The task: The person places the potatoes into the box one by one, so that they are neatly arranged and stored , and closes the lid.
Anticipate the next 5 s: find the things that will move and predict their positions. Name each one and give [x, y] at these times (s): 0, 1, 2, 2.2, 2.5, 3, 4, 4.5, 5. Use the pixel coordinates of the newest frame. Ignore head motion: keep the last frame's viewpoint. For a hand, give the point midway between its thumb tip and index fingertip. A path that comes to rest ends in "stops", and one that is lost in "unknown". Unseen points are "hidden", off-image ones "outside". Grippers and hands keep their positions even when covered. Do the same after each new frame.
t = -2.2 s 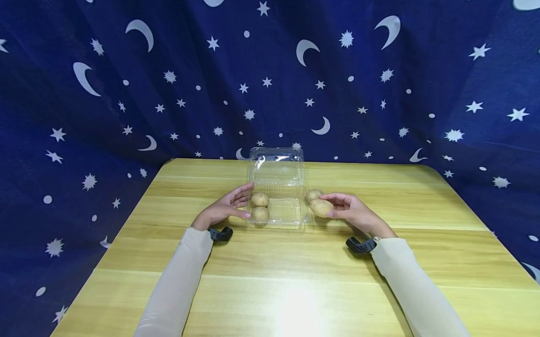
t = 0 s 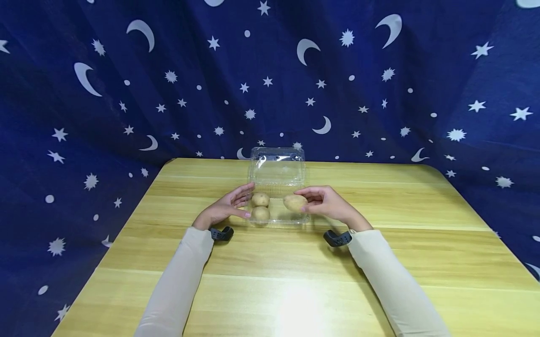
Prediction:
oblong potato: [295, 203] [285, 207] [281, 212] [282, 213] stops
right hand: [305, 203] [292, 207] [289, 212] [290, 213] [289, 215] [289, 216] [290, 209] [296, 202] [302, 197]

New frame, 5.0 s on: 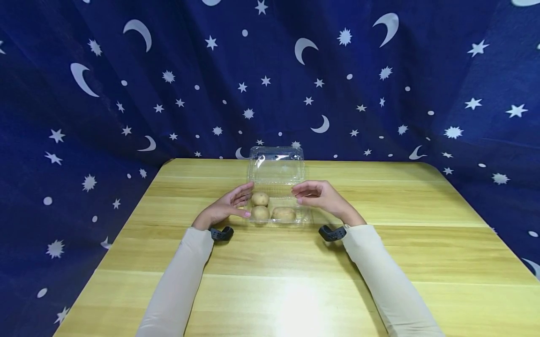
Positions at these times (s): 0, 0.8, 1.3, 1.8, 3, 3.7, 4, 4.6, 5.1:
small round potato: [317, 194] [317, 194] [317, 194] [316, 196] [318, 194] [317, 187] [312, 186] [301, 190] [295, 191]
right hand: [302, 196] [318, 183] [324, 185] [323, 192] [326, 192] [325, 185] [321, 184] [309, 187] [303, 190]

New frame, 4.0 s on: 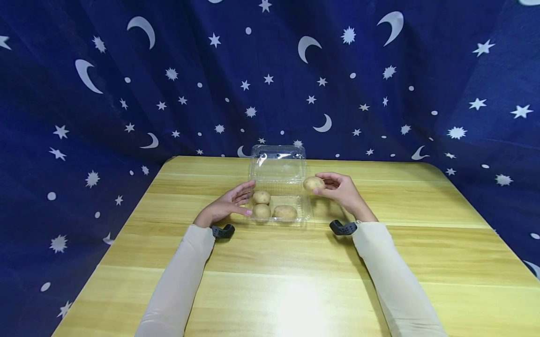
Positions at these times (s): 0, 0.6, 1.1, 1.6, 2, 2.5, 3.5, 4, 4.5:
small round potato: [314, 184] [302, 188] [297, 189] [291, 192] [288, 192] [285, 194] [282, 197] stops
right hand: [322, 183] [311, 186] [304, 189] [297, 191] [294, 192] [291, 194] [286, 196] stops

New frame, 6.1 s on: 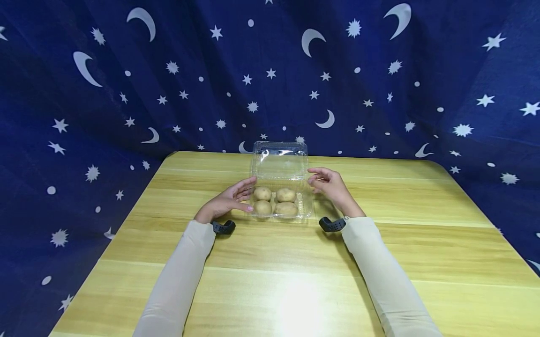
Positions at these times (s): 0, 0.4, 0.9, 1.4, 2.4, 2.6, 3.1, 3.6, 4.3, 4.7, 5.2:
clear plastic box's hinged lid: [280, 161] [280, 161] [280, 159] [280, 155] [281, 156] [281, 159] [281, 166] [280, 176] [279, 183] [279, 186] [279, 191]
right hand: [315, 177] [318, 179] [315, 181] [314, 180] [313, 182] [314, 182] [313, 182] [314, 183] [318, 178] [316, 181] [316, 190]

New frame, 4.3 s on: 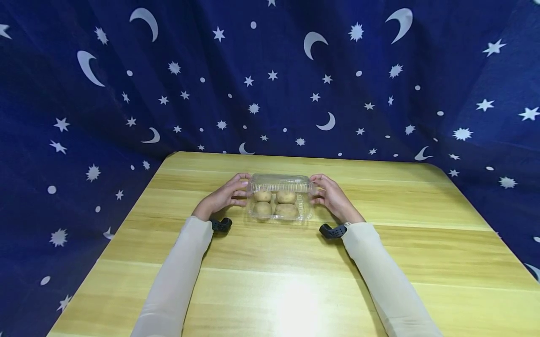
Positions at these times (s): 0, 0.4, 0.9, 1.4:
clear plastic box's hinged lid: [280, 184] [279, 188] [280, 193] [280, 196]
left hand: [254, 181] [256, 186] [255, 187] [257, 192]
right hand: [319, 180] [317, 183] [316, 192] [315, 195]

